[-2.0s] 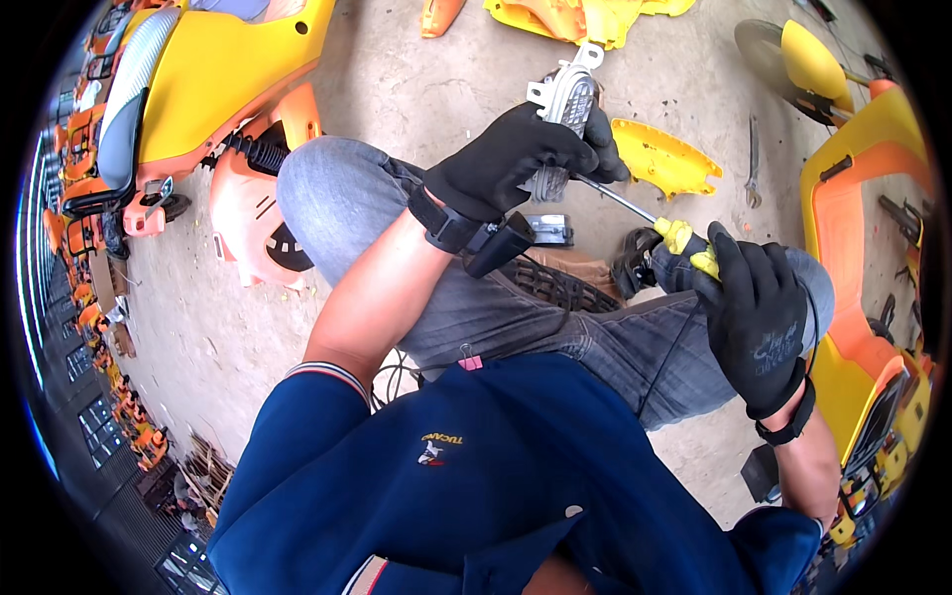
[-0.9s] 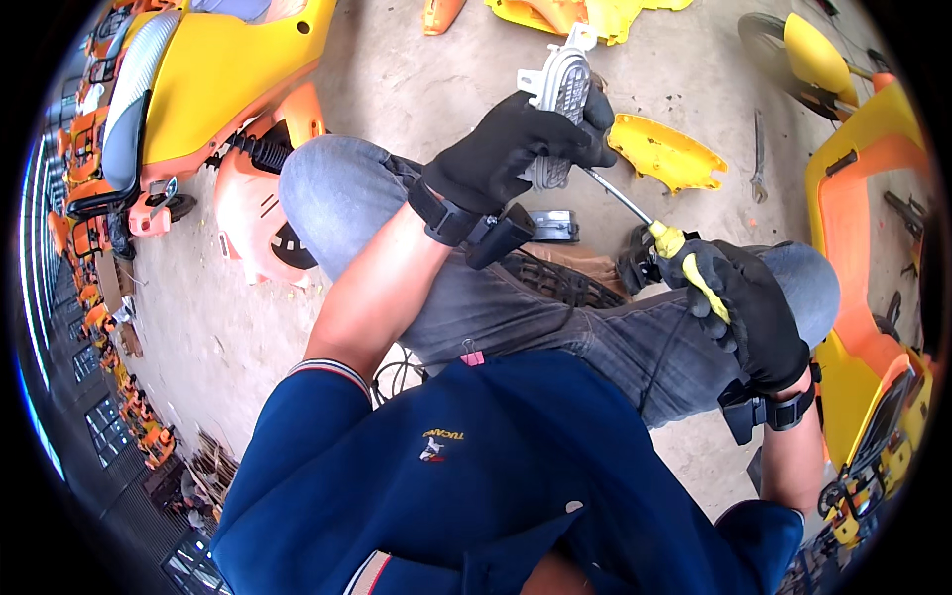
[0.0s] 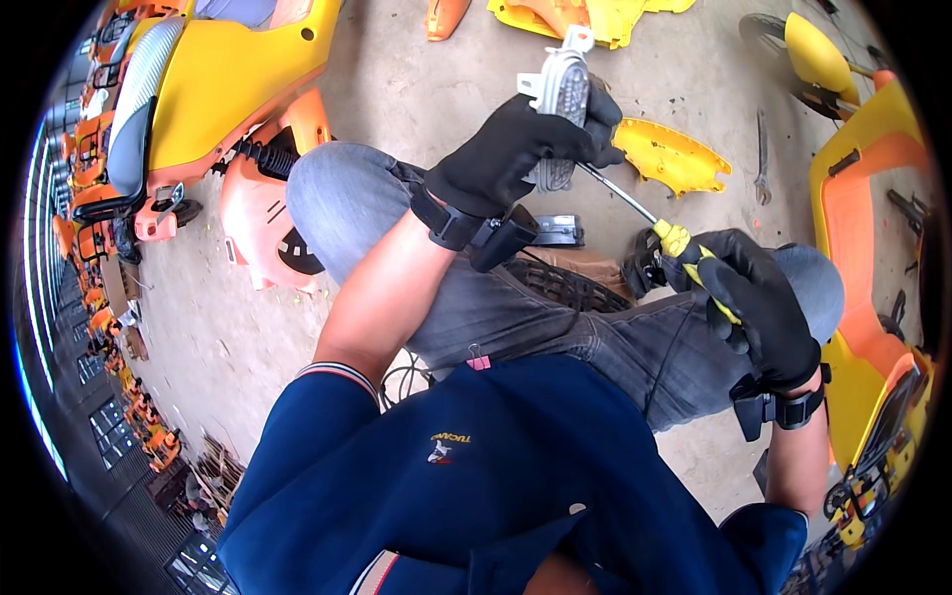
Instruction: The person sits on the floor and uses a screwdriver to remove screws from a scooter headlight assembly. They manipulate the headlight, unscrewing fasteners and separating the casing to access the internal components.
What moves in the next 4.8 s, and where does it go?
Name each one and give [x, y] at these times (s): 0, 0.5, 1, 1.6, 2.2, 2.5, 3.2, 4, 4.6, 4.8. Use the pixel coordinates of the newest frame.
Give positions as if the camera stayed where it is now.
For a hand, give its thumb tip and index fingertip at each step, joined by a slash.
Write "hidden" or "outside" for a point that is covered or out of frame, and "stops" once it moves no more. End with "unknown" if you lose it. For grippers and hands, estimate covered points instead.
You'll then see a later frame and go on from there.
yellow and black screwdriver: [671, 237] [673, 229] [726, 214] [682, 167] [691, 167] [711, 160] [825, 199] [778, 107] [629, 122] [607, 125]
white oval LED light module: [559, 107] [558, 110] [539, 101] [594, 124] [605, 132] [610, 111] [575, 89] [516, 41] outside outside
left hand: [583, 139]/[609, 112] [585, 152]/[608, 119] [566, 92]/[605, 70] [593, 86]/[642, 80] [641, 185]/[656, 116] [614, 108]/[639, 104] [585, 83]/[609, 70] [519, 30]/[544, 26] outside outside
right hand: [707, 268]/[695, 258] [708, 279]/[718, 230] [764, 241]/[723, 237] [646, 191]/[643, 177] [668, 193]/[657, 181] [692, 175]/[671, 169] [824, 202]/[799, 176] [760, 104]/[756, 87] [611, 118]/[611, 123] [589, 125]/[589, 131]

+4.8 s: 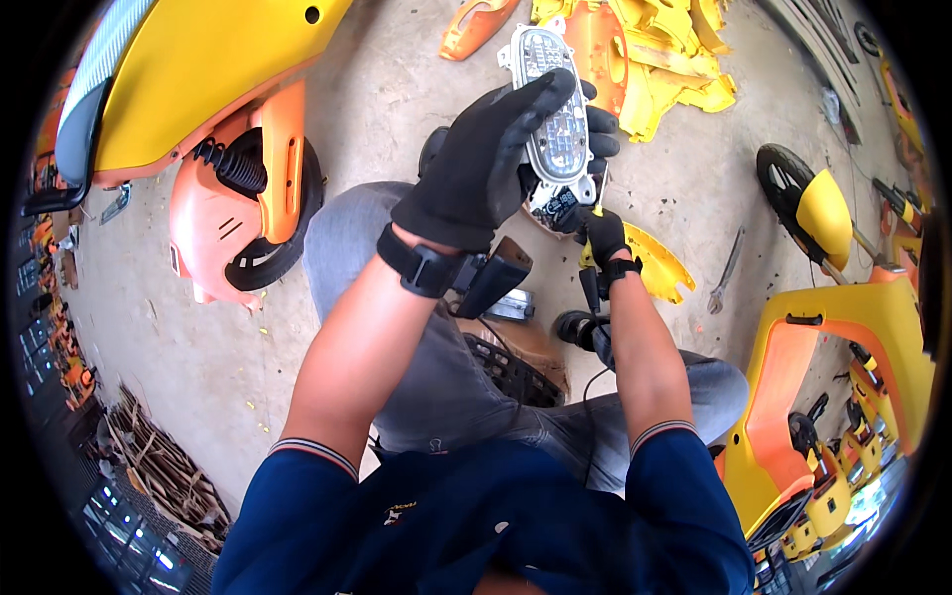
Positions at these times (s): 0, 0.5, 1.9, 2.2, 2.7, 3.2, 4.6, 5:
yellow and black screwdriver: [597, 216] hidden [681, 336] [657, 358] [645, 367] [659, 364] [645, 363] [637, 362]
white oval LED light module: [550, 107] [540, 110] [603, 285] [602, 312] [589, 304] [582, 312] [596, 318] [597, 318]
dark tinted oval cover: hidden hidden [653, 314] [636, 338] [623, 332] [614, 339] [611, 314] [607, 314]
left hand: [549, 84]/[587, 93] [540, 86]/[571, 101] [611, 312]/[632, 268] [609, 336]/[628, 295] [598, 316]/[616, 289] [595, 324]/[613, 305] [603, 294]/[631, 288] [604, 310]/[625, 304]
right hand: [579, 210]/[576, 215] [562, 215]/[569, 213] [657, 329]/[669, 309] [629, 354]/[637, 328] [620, 363]/[630, 326] [647, 357]/[658, 321] [623, 354]/[623, 328] [612, 353]/[617, 331]

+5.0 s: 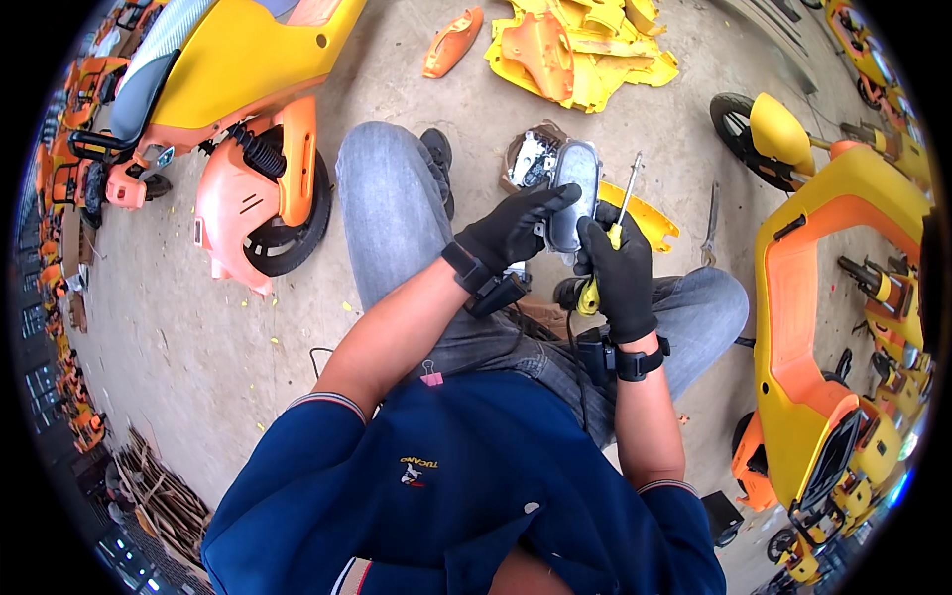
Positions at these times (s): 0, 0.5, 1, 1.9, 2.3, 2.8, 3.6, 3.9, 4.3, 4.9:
yellow and black screwdriver: [613, 235] [613, 235] [637, 227] [639, 226] [640, 223] [643, 217] [687, 240] [683, 242] [666, 235] [617, 268]
white oval LED light module: [565, 202] [565, 208] [571, 213] [585, 243] [586, 243] [584, 238] [547, 170] [556, 130] [556, 89] [568, 79]
dark tinted oval cover: [573, 196] [565, 200] [569, 208] [582, 239] [583, 237] [584, 233] [547, 168] [558, 125] [559, 83] [570, 72]
left hand: [568, 191]/[589, 193] [569, 190]/[591, 188] [583, 208]/[599, 199] [595, 252]/[605, 249] [596, 249]/[611, 237] [580, 190]/[602, 200] [559, 171]/[576, 162] [576, 123]/[588, 118] [574, 80]/[584, 82] [572, 66]/[592, 67]
right hand: [585, 224]/[587, 213] [583, 227]/[592, 211] [608, 215]/[619, 194] [612, 217]/[616, 192] [614, 217]/[616, 193] [617, 209]/[618, 186] [691, 215]/[686, 204] [693, 221]/[688, 213] [673, 212]/[662, 210] [624, 250]/[617, 253]

